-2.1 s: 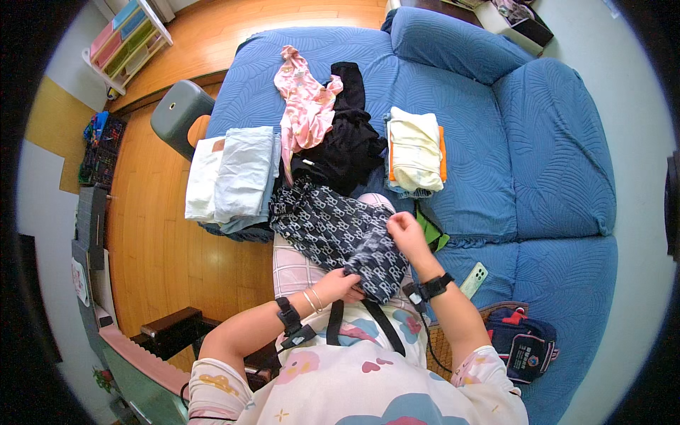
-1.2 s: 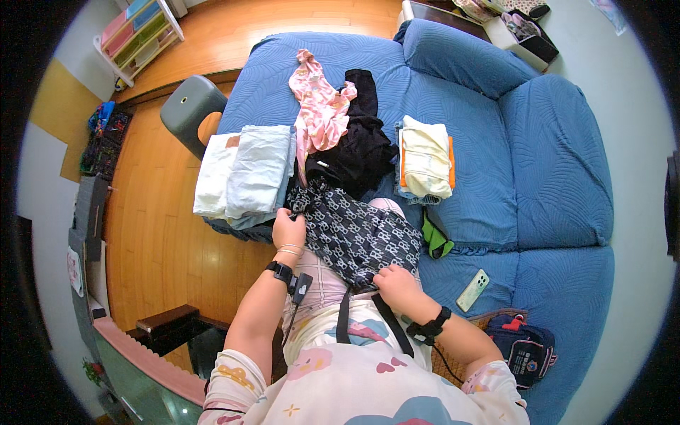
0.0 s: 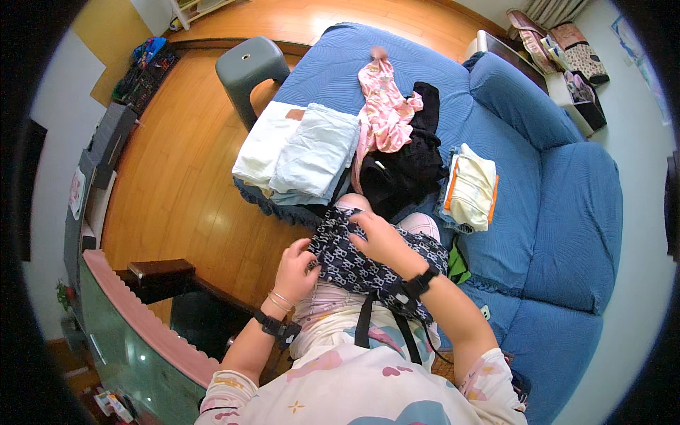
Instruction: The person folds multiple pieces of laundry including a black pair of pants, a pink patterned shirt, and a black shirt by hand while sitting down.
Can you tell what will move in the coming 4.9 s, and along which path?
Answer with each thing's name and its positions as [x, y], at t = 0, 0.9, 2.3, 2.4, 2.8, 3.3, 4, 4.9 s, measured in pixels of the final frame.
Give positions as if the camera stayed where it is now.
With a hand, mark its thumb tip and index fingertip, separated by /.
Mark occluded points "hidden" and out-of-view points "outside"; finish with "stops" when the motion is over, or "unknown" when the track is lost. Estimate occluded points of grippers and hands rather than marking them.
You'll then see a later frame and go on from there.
black garment with white letter pattern: [365, 267] [383, 238] [366, 273] [364, 277] [358, 271] [360, 262] [374, 259] [379, 250]
left hand: [319, 269]/[312, 259] [330, 282]/[334, 268] [324, 288]/[323, 275] [321, 293]/[320, 277] [316, 288]/[312, 266] [309, 250]/[309, 253] [307, 240]/[302, 231] [297, 240]/[293, 229]
right hand: [352, 237]/[354, 222] [360, 267]/[354, 260] [340, 246]/[333, 238] [334, 250]/[324, 243] [327, 239]/[320, 233] [355, 235]/[358, 224] [418, 278]/[437, 264] [403, 305]/[412, 283]

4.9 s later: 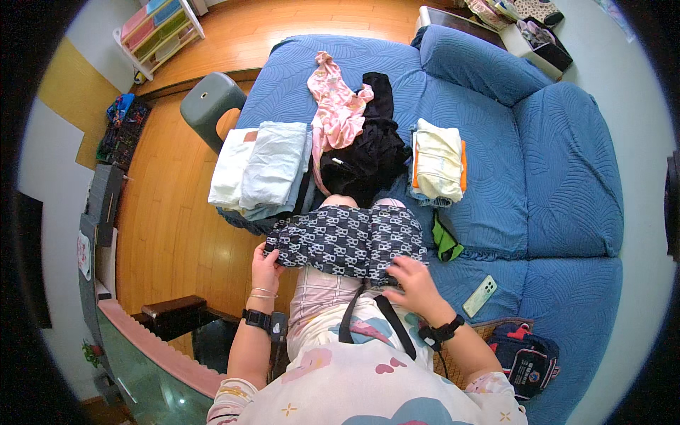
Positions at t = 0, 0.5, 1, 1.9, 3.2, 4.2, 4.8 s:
black garment with white letter pattern: [353, 242] [365, 227] [377, 227] [398, 226] [406, 250] [404, 239] [402, 237]
left hand: [277, 250]/[272, 241] [304, 244]/[301, 220] [334, 263]/[323, 234] [376, 250]/[387, 239] [408, 215]/[402, 212] [377, 213]/[376, 211] [372, 201]/[370, 201]
right hand: [388, 292]/[392, 268] [339, 216]/[322, 222] [354, 247]/[351, 229] [385, 238]/[367, 237] [414, 283]/[416, 272] [391, 276]/[388, 273] [393, 285]/[393, 282]

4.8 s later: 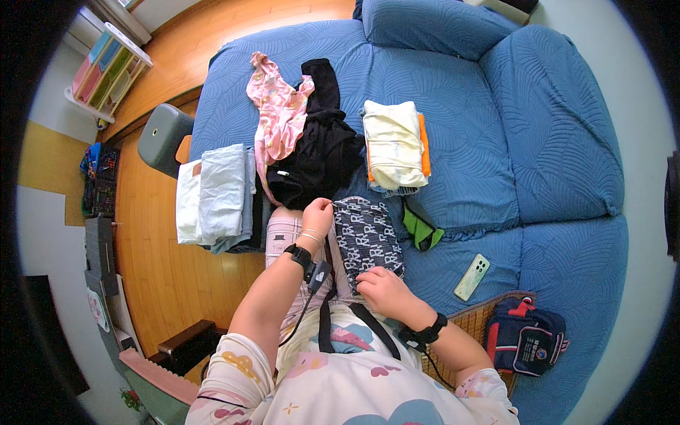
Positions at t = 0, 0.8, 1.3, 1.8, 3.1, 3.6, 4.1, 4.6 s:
black garment with white letter pattern: [368, 238] [369, 238] [365, 239] [368, 233] [388, 256] [374, 243] [373, 241] [395, 130]
left hand: [331, 204]/[330, 203] [346, 285]/[343, 283] [346, 309]/[344, 307] [390, 283]/[396, 272] [383, 276]/[387, 259] [360, 246]/[342, 228] [358, 246]/[362, 241] [374, 141]/[372, 127]
right hand: [364, 294]/[363, 291] [373, 280]/[375, 265] [367, 278]/[369, 263] [395, 212]/[392, 210] [344, 231]/[344, 227] [379, 213]/[389, 199] [382, 253]/[380, 240] [415, 152]/[416, 130]

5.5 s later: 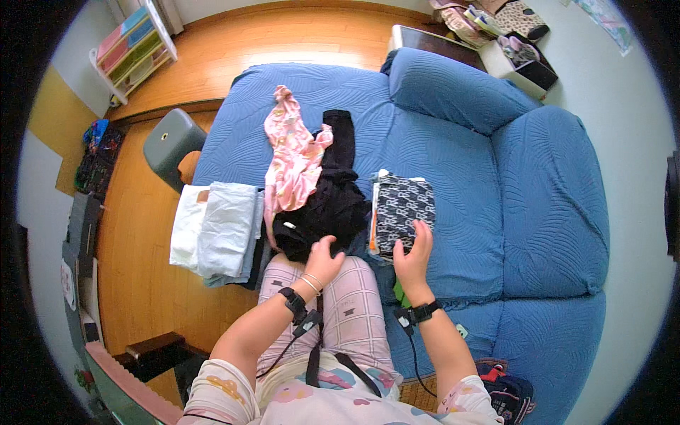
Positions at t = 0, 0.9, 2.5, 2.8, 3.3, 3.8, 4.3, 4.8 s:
pink patterned shirt: [295, 159] [295, 178] [326, 304] [330, 299] [338, 289] [323, 303] [317, 253] [289, 275]
left hand: [341, 255]/[332, 237] [318, 235]/[321, 238] [303, 360]/[296, 356] [337, 378]/[341, 369] [292, 349]/[296, 333] [323, 286]/[324, 278] [218, 206]/[218, 195] [228, 202]/[228, 200]
right hand: [401, 242]/[416, 223] [340, 268]/[341, 261] [400, 315]/[408, 302] [344, 330]/[341, 322] [308, 309]/[309, 306] [345, 301]/[336, 300] [421, 225]/[415, 218] [348, 303]/[342, 296]

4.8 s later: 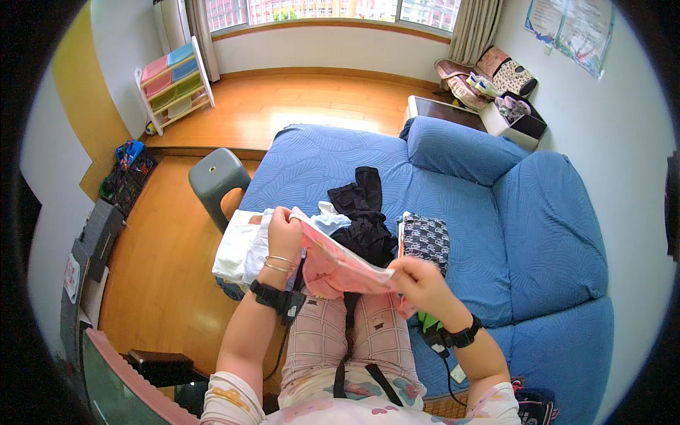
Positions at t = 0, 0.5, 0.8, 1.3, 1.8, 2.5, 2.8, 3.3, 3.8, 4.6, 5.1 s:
pink patterned shirt: [342, 270] [354, 264] [376, 289] [376, 294] [353, 243] [333, 246] [328, 246] [333, 256] [333, 263] [356, 248] [366, 207]
left hand: [294, 214]/[293, 214] [347, 232]/[359, 222] [378, 257]/[390, 255] [371, 264]/[383, 263] [339, 186]/[355, 185] [332, 189]/[347, 195] [324, 191]/[343, 197] [293, 188]/[305, 193] [294, 167]/[302, 172] [286, 185]/[285, 189] [313, 139]/[312, 139]
right hand: [395, 275]/[390, 271] [382, 295]/[376, 289] [389, 266]/[385, 258] [382, 265]/[382, 262] [363, 277]/[362, 274] [353, 278]/[351, 269] [342, 289]/[338, 282] [370, 297]/[374, 299] [369, 339]/[365, 339] [450, 278]/[447, 274] [484, 218]/[480, 214]

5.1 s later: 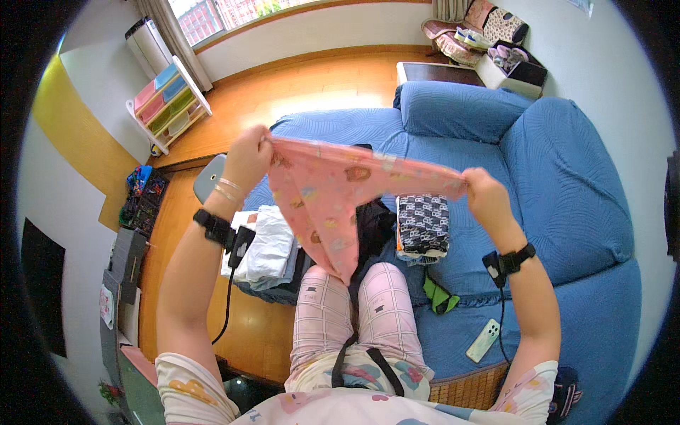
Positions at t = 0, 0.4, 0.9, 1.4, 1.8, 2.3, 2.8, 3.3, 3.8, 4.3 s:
pink patterned shirt: [328, 193] [326, 124] [329, 251] [333, 275] [322, 271] [326, 262] [324, 261] [336, 245] [337, 243] [321, 266]
left hand: [264, 137]/[266, 136] [244, 71]/[248, 66] [284, 301]/[288, 299] [320, 348]/[320, 342] [320, 350]/[317, 347] [311, 343]/[308, 341] [306, 332]/[302, 326] [301, 282]/[292, 272] [311, 280]/[308, 280] [289, 306]/[286, 308]
right hand: [472, 184]/[467, 180] [503, 126]/[498, 120] [465, 282]/[462, 279] [454, 297]/[450, 295] [376, 227]/[377, 223] [343, 306]/[340, 296] [337, 314]/[332, 309] [345, 290]/[347, 278] [348, 289]/[344, 277] [349, 313]/[343, 307]

